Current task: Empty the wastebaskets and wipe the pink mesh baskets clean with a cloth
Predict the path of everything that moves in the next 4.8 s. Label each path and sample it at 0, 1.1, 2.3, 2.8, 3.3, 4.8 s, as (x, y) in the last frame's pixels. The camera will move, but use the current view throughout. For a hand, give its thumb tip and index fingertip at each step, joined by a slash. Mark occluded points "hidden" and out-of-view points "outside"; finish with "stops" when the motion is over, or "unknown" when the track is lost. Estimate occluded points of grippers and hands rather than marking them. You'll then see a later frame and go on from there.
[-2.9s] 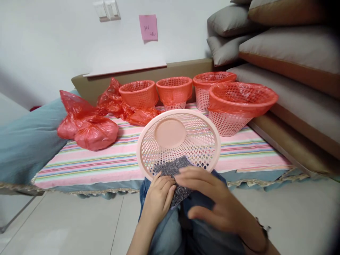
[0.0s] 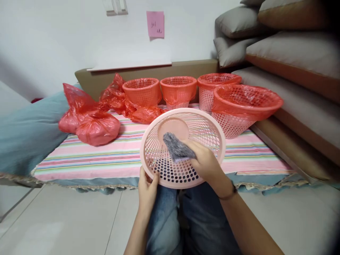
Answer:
unlined pink mesh wastebasket: (183, 147) (189, 134) (188, 124) (191, 124) (192, 124) (186, 122)
gray cleaning cloth: (177, 148) (178, 133) (181, 145) (183, 130) hidden (190, 126)
left hand: (159, 170)/(151, 160) (164, 140)/(163, 134) (170, 124)/(168, 116) (167, 122)/(169, 117) (167, 124)/(172, 116) (169, 122)/(170, 116)
right hand: (190, 157)/(175, 141) (177, 135)/(171, 129) (181, 144)/(171, 141) (182, 130)/(178, 123) unknown

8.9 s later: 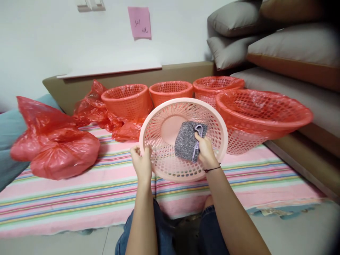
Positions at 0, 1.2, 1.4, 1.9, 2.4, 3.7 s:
unlined pink mesh wastebasket: (183, 139) (200, 149) (198, 155) (199, 155) (194, 152) (197, 156)
left hand: (148, 145)/(142, 146) (161, 141)/(158, 142) (161, 141)/(160, 142) (162, 143)/(163, 142) (156, 139)/(158, 142) (160, 154)/(157, 156)
right hand: (194, 132)/(192, 131) (189, 135)/(188, 130) (186, 136)/(185, 129) (179, 143)/(180, 134) unknown

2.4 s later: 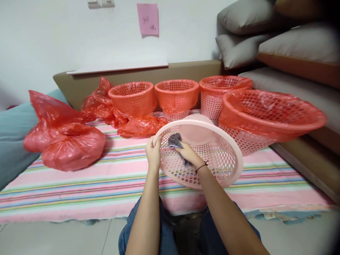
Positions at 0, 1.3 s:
left hand: (161, 136)/(163, 139) (164, 151)/(161, 153)

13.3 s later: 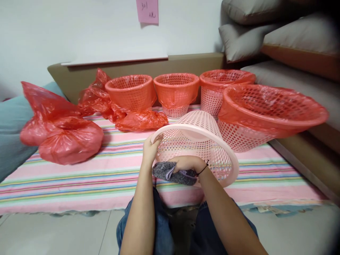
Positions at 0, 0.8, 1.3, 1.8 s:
gray cleaning cloth: hidden (180, 152) (195, 141) hidden
left hand: (164, 136)/(164, 134) (163, 140)/(162, 141) (164, 137)/(164, 139) (163, 138)/(164, 138)

